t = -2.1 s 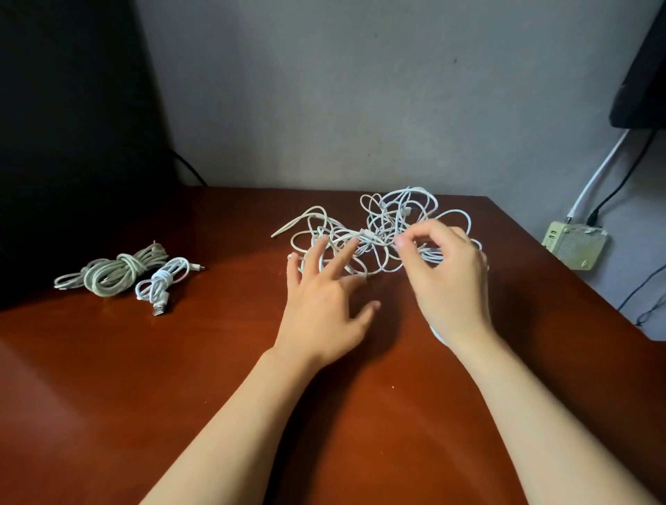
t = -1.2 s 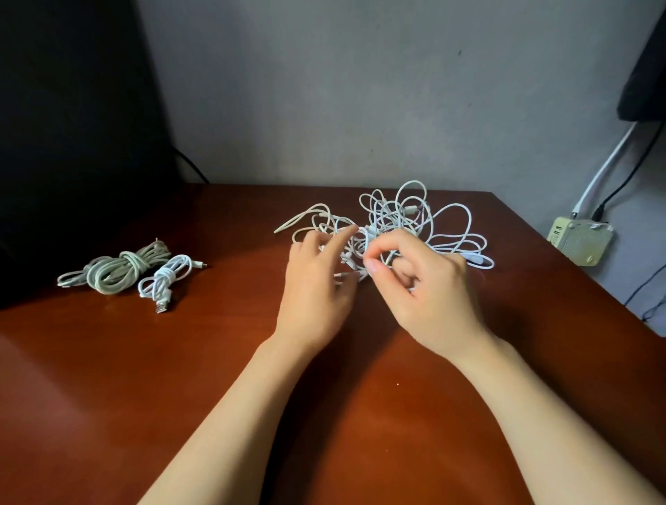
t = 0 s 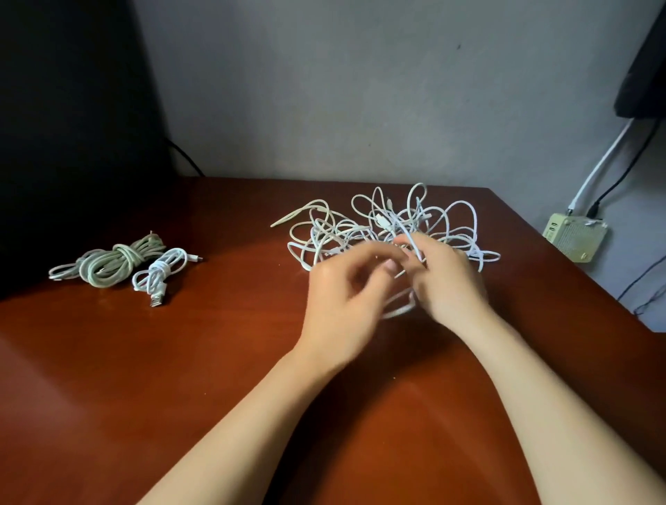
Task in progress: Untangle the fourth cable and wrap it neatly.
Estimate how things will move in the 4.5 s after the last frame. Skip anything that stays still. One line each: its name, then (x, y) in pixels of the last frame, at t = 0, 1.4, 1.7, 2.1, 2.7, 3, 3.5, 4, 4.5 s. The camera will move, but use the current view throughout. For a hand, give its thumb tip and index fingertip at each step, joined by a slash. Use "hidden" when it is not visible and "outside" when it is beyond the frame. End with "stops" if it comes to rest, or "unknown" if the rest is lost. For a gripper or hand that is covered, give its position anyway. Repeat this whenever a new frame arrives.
thick white USB cable: (404, 281) (337, 295) (304, 306) (333, 274) (293, 270) (305, 260) (348, 279) (304, 265) (288, 269)
tangled pile of white cables: (380, 229) (383, 241) (375, 248) (375, 247) (371, 247) (379, 249) (371, 247) (372, 248) (376, 243)
left hand: (394, 265)/(412, 267) (321, 203)/(348, 237) (330, 222)/(304, 223) (345, 258)/(338, 269) (268, 194)/(280, 219) (347, 233)/(335, 230) (366, 266)/(356, 273) (313, 200)/(322, 227) (293, 204)/(295, 227)
right hand: (396, 249)/(387, 246) (368, 250)/(376, 281) (435, 213)/(430, 238) (428, 218)/(424, 237) (392, 268)/(385, 237) (426, 238)/(424, 233) (415, 245)/(414, 247) (409, 259)/(406, 262) (429, 229)/(430, 232)

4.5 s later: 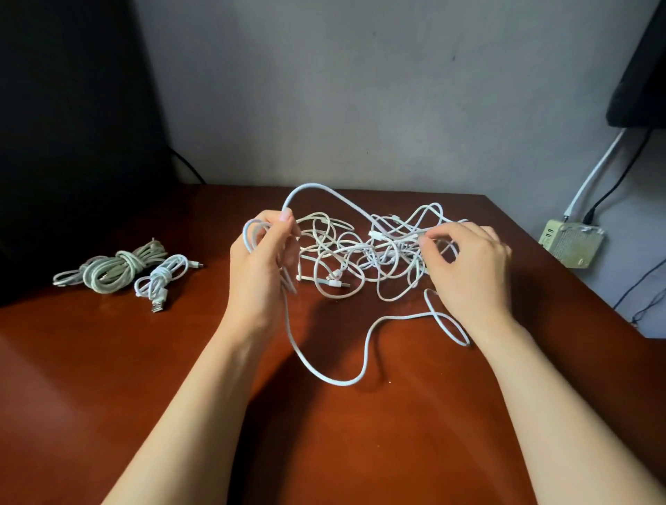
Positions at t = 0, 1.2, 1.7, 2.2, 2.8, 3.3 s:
thick white USB cable: (286, 276) (365, 300) (338, 272) (283, 275) (355, 306) (329, 295)
left hand: (291, 212)/(293, 235) (369, 261)/(370, 284) (327, 225)/(345, 222) (258, 211)/(274, 207) (357, 287)/(351, 253) (316, 233)/(320, 261)
right hand: (424, 236)/(425, 240) (370, 267)/(370, 257) (389, 279)/(382, 249) (401, 259)/(398, 214) (417, 267)/(411, 258) (404, 257)/(421, 227)

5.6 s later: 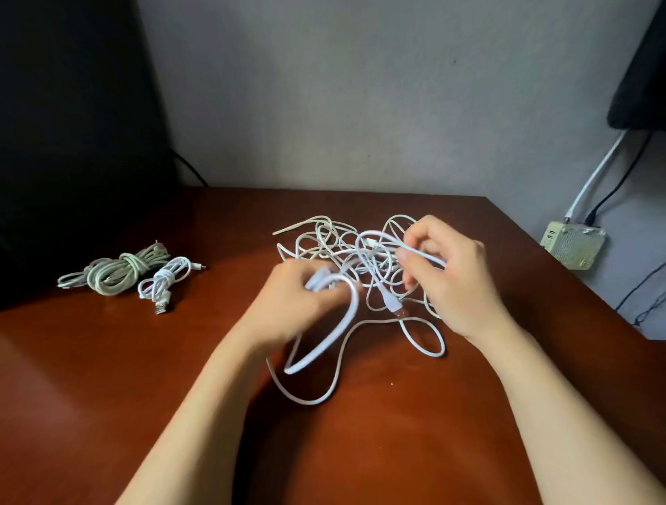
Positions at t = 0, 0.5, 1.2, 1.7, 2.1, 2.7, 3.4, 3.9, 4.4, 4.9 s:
thick white USB cable: (352, 302) (348, 327) (339, 336) (335, 326) (344, 329) (368, 313) (346, 296) (316, 287) (323, 276) (321, 277)
tangled pile of white cables: (366, 255) (366, 255) (370, 257) (358, 239) stops
left hand: (358, 286)/(325, 303) (361, 331)/(355, 320) (312, 321)/(310, 323) (312, 308)/(310, 309) (323, 313)/(325, 309) (346, 294)/(359, 236) (349, 227)/(369, 272) (305, 217)/(318, 234) (319, 224)/(338, 237) (321, 218)/(352, 210)
right hand: (398, 249)/(408, 260) (333, 307)/(352, 325) (410, 293)/(385, 275) (400, 254)/(391, 240) (412, 256)/(393, 253) (408, 261)/(401, 256) (367, 245)/(357, 235) (369, 243)/(385, 184) (356, 256)/(348, 262) (327, 272)/(340, 290)

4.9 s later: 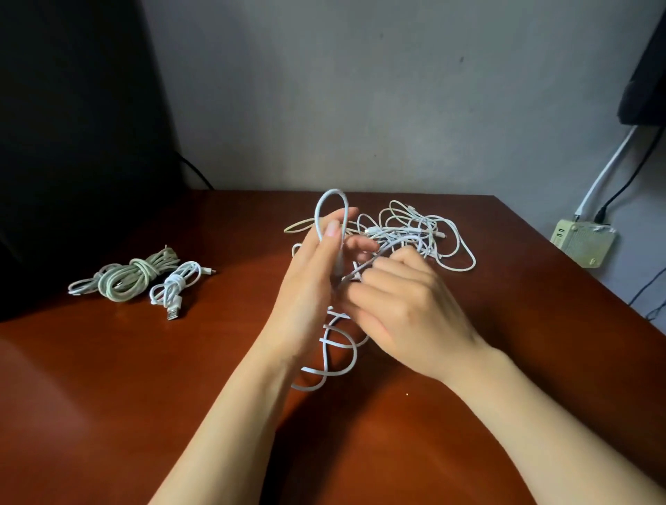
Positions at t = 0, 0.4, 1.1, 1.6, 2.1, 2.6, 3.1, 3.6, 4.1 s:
thick white USB cable: (338, 281) (330, 289) (351, 286) (342, 292) (369, 291) (363, 284) (356, 281) (354, 271) (330, 294)
left hand: (340, 221)/(369, 212) (293, 218)/(317, 229) (309, 230)/(331, 241) (288, 220)/(307, 237) (394, 272)/(405, 257) (368, 244)/(377, 263) (387, 259)/(383, 253) (369, 262)/(386, 230) (302, 224)/(327, 200)
right hand: (344, 276)/(357, 294) (370, 259)/(366, 224) (408, 221)/(400, 252) (420, 224)/(401, 241) (413, 231)/(404, 257) (389, 242)/(384, 256) (366, 278)/(350, 229) (356, 295)/(340, 246) (397, 238)/(380, 220)

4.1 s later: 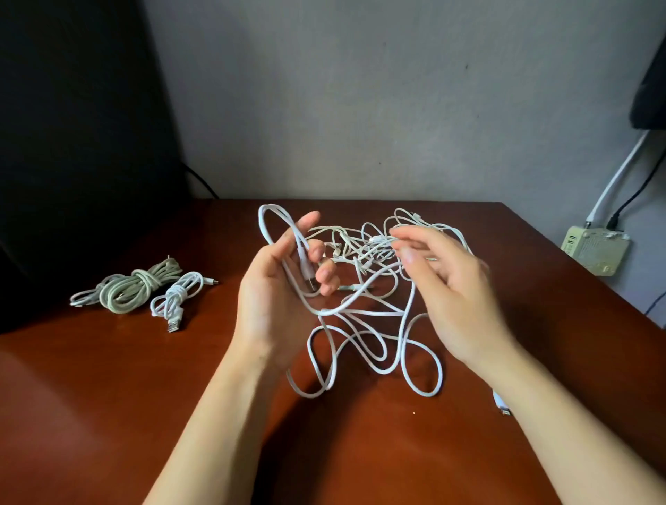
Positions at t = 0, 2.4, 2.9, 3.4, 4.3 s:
thick white USB cable: (333, 307) (385, 344) (398, 343) (375, 309) (328, 311)
right hand: (402, 249)/(384, 230) (385, 274)/(385, 288) (392, 266)/(400, 289) (399, 255)/(396, 264) (334, 349)/(321, 324)

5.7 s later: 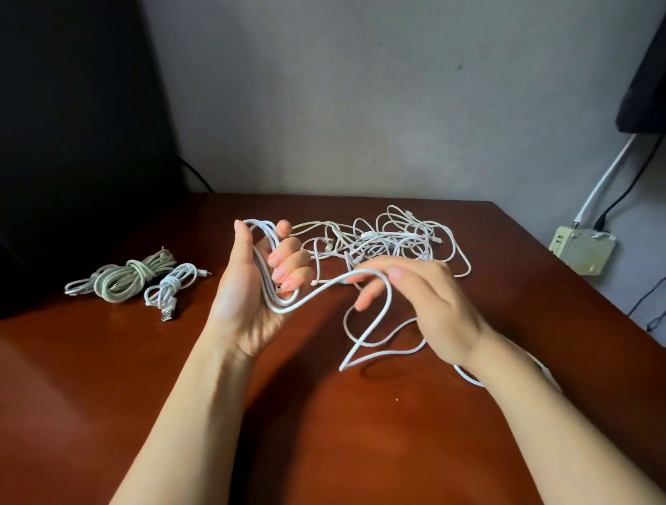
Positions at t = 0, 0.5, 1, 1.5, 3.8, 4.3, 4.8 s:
thick white USB cable: (291, 292) (347, 301) (356, 309) (311, 276) (355, 322) (355, 320) (356, 329)
left hand: (244, 215)/(285, 230) (338, 239)/(379, 276) (367, 265)/(386, 296) (289, 222)/(321, 248) unknown
right hand: (386, 265)/(344, 285) (375, 255)/(374, 276) (379, 258)/(380, 278) (341, 289)/(328, 251) (374, 272)/(370, 250) (371, 280)/(364, 277) (368, 274)/(366, 304)

